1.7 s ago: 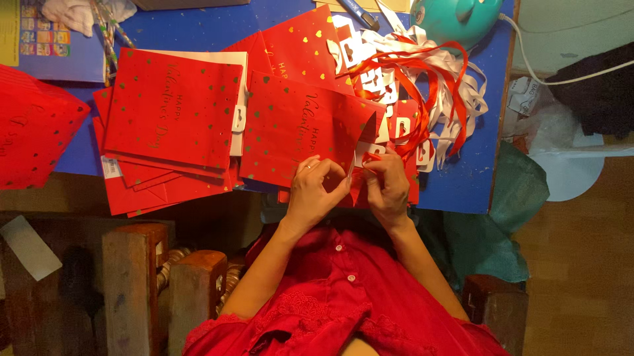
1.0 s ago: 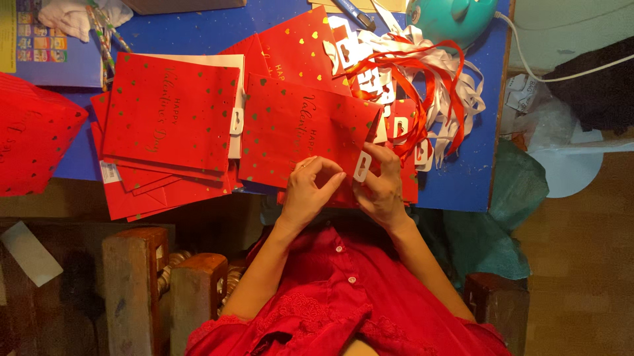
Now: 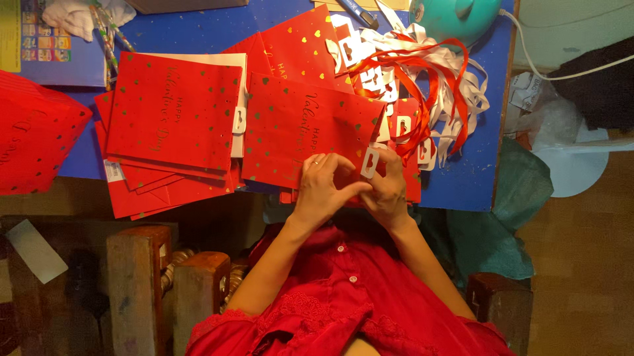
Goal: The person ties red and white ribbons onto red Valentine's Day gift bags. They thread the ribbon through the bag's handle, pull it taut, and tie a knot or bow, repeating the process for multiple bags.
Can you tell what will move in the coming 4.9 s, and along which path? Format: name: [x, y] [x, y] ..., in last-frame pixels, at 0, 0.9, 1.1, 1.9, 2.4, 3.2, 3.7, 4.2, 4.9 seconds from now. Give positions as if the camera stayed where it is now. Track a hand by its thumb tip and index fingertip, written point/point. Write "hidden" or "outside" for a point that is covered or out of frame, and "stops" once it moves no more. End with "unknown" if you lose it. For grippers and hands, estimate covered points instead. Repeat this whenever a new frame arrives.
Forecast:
red Valentine's gift bag with hearts: [310, 134] [310, 130] [323, 130] [183, 111] stops
red Valentine's gift bag with hearts and barcode: [287, 57] [287, 57] [287, 57] [287, 57] [294, 79] [322, 90] [313, 147] [314, 157] [309, 161]
white ribbon handle: hidden hidden hidden hidden hidden hidden [361, 131] [355, 149] [344, 164]
left hand: [363, 182]/[348, 169] [350, 175]/[345, 167] [340, 176]/[342, 167] [310, 172]/[308, 166] [340, 115]/[327, 83] [294, 139]/[283, 117] [363, 140]/[355, 114] [349, 153]/[354, 127] [347, 165]/[346, 137]
right hand: [359, 180]/[360, 159] [365, 157]/[374, 130] [385, 151]/[389, 144] [317, 117]/[312, 90] [344, 125]/[355, 92] [363, 133]/[373, 98] [367, 181]/[377, 142] [374, 162]/[375, 140] [355, 160]/[350, 152]

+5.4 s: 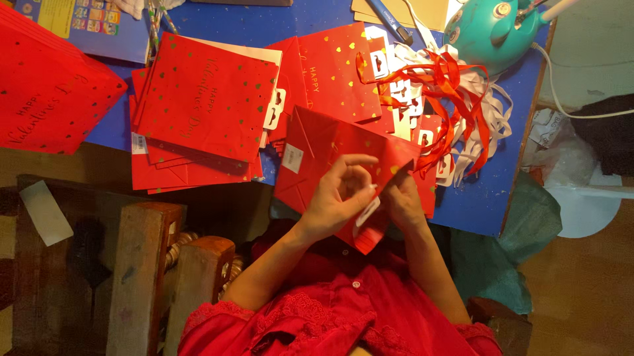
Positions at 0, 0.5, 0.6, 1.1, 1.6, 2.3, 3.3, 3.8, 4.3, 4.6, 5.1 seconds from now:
red Valentine's gift bag with hearts and barcode: [342, 176] [335, 184] [343, 187] [325, 196] [359, 189] [346, 151] [353, 163] [348, 144] [314, 144] stops
white ribbon handle: [372, 190] [375, 191] [371, 185] [383, 197] [395, 209] [384, 186] [402, 182] [431, 214] [353, 143] [340, 149] [343, 149]
left hand: [372, 191]/[374, 163] [372, 200]/[376, 176] [369, 196]/[373, 174] [383, 205]/[388, 189] [344, 177]/[337, 145] [271, 139]/[270, 138] [405, 192]/[396, 192] [409, 234]/[419, 224] [353, 139]/[353, 133] [338, 144]/[349, 127] [353, 144]/[347, 144]
right hand: [382, 174]/[374, 172] [357, 204]/[351, 190] [367, 191]/[360, 181] [362, 187]/[349, 185] [388, 180]/[372, 173] [425, 178]/[422, 179] [418, 182]/[394, 180] [420, 177]/[407, 173] [369, 148]/[364, 148] [373, 147]/[368, 141] [372, 141]/[368, 139]

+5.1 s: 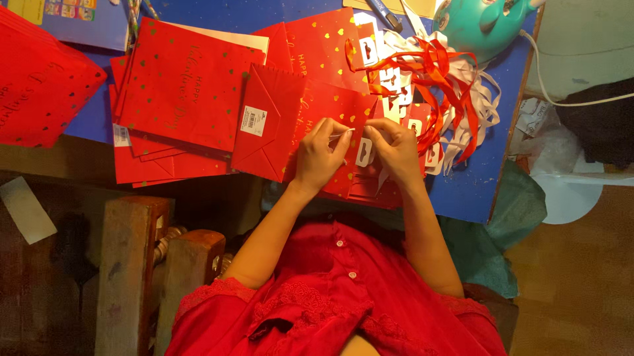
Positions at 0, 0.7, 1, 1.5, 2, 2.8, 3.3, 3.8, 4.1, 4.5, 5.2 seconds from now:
white ribbon handle: [338, 136] [332, 135] [342, 135] [330, 128] [329, 128] [327, 127] [325, 126] [325, 127] [326, 131] [338, 134] [258, 123]
left hand: [348, 131]/[342, 131] [344, 110]/[347, 107] [363, 131]/[359, 118] [338, 117]/[333, 116] [343, 121]/[336, 121] [342, 114]/[338, 117] [339, 108]/[337, 113] [334, 110]/[335, 114] [340, 118]/[341, 121] [350, 131]/[348, 114] [321, 142]/[321, 119]
right hand: [367, 128]/[363, 125] [367, 126]/[365, 121] [366, 127]/[364, 122] [363, 133]/[361, 126] [361, 131]/[361, 124] [361, 132]/[362, 123] [359, 133]/[361, 124] [360, 131]/[361, 125] [361, 128]/[364, 125] [361, 132]/[363, 126] [359, 138]/[362, 129]

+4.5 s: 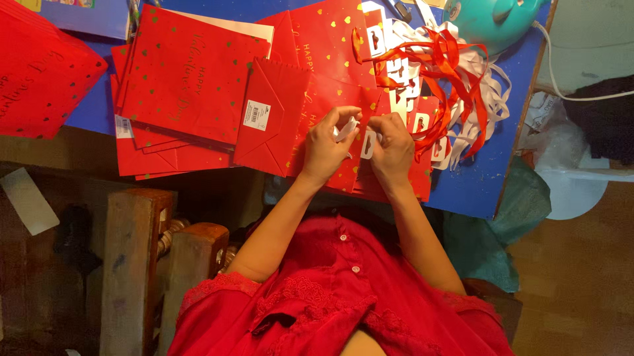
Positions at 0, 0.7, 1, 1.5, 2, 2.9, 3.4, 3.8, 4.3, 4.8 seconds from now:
red Valentine's gift bag with hearts and barcode: [307, 126] [309, 126] [305, 129] [302, 119] [305, 115] [312, 113] [311, 114] [314, 117] [311, 116] [308, 117]
white ribbon handle: [345, 131] [265, 120] [272, 137] [278, 127] [278, 123] [284, 128] [285, 130] [295, 136] [324, 140] [352, 141]
left hand: [358, 128]/[356, 111] [329, 140]/[329, 117] [361, 174]/[343, 155] [363, 133]/[347, 137] [366, 131]/[350, 133] [364, 151]/[356, 136] [366, 153]/[348, 144] [359, 145]/[349, 143] stops
right hand: [368, 128]/[371, 122] [367, 135]/[370, 126] [367, 138]/[367, 126] [506, 8]/outside [498, 3]/outside [368, 146]/[372, 136] [369, 145]/[377, 141] [378, 134]/[384, 128] [379, 130]/[382, 127] [385, 127]/[389, 124]

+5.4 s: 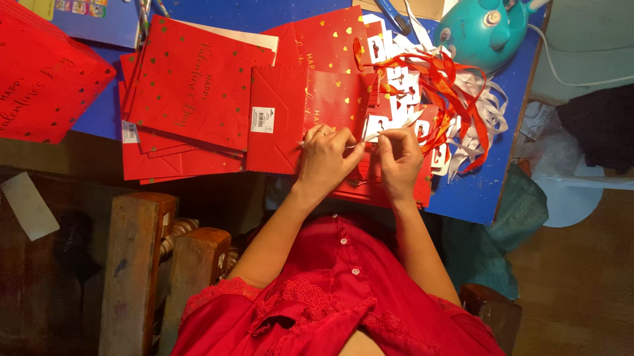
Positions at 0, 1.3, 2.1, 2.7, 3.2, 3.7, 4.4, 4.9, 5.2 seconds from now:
red Valentine's gift bag with hearts and barcode: [308, 123] [306, 122] [305, 124] [306, 124] [305, 126] [302, 120] [329, 100] [325, 104] [324, 114]
white ribbon handle: [372, 137] [354, 149] [364, 146] [367, 149] [465, 86] [452, 95] stops
white ribbon handle: hidden hidden hidden hidden hidden hidden [385, 101] [381, 100] [376, 114]
left hand: [362, 146]/[348, 147] [355, 157]/[345, 147] [348, 155]/[346, 143] [354, 153]/[347, 147] [368, 168]/[355, 124] [344, 154]/[341, 142] [351, 137]/[349, 126] [384, 107]/[372, 102] [376, 125]/[368, 125]
right hand: [378, 137]/[380, 133] [365, 147]/[367, 142] [369, 154]/[360, 142] [374, 155]/[367, 150] [483, 76]/[479, 61] [372, 142]/[352, 120] [393, 136]/[393, 118] [383, 135]/[400, 107] [396, 138]/[401, 117]

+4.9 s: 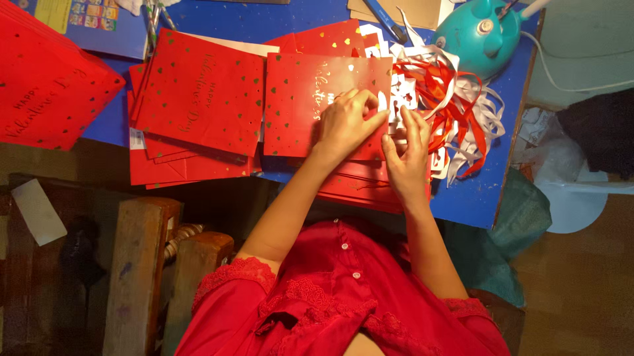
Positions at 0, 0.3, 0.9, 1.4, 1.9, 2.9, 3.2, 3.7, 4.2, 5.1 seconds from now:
red Valentine's gift bag with hearts and barcode: [328, 107] [326, 116] [331, 144] [331, 144] [350, 154] [361, 149] [384, 148] [336, 140] [325, 143] [330, 143]
white ribbon handle: [382, 102] [378, 116] [366, 146] [361, 153] [388, 161] [408, 180] [433, 194] [380, 158] [368, 158] [360, 161]
left hand: [386, 109]/[374, 105] [378, 127]/[370, 127] [369, 148]/[375, 149] [362, 154]/[367, 152] [355, 141]/[350, 134] [291, 115]/[281, 137] [300, 126]/[313, 115] [288, 110]/[274, 79] [377, 155]/[369, 148] [375, 151]/[376, 148]
right hand: [385, 136]/[401, 109] [398, 140]/[402, 119] [374, 145]/[374, 140] [369, 155]/[366, 140] [381, 156]/[384, 164] [432, 136]/[424, 139] [425, 134]/[416, 133] [410, 145]/[404, 139] [391, 148]/[387, 141] [390, 151]/[387, 148]

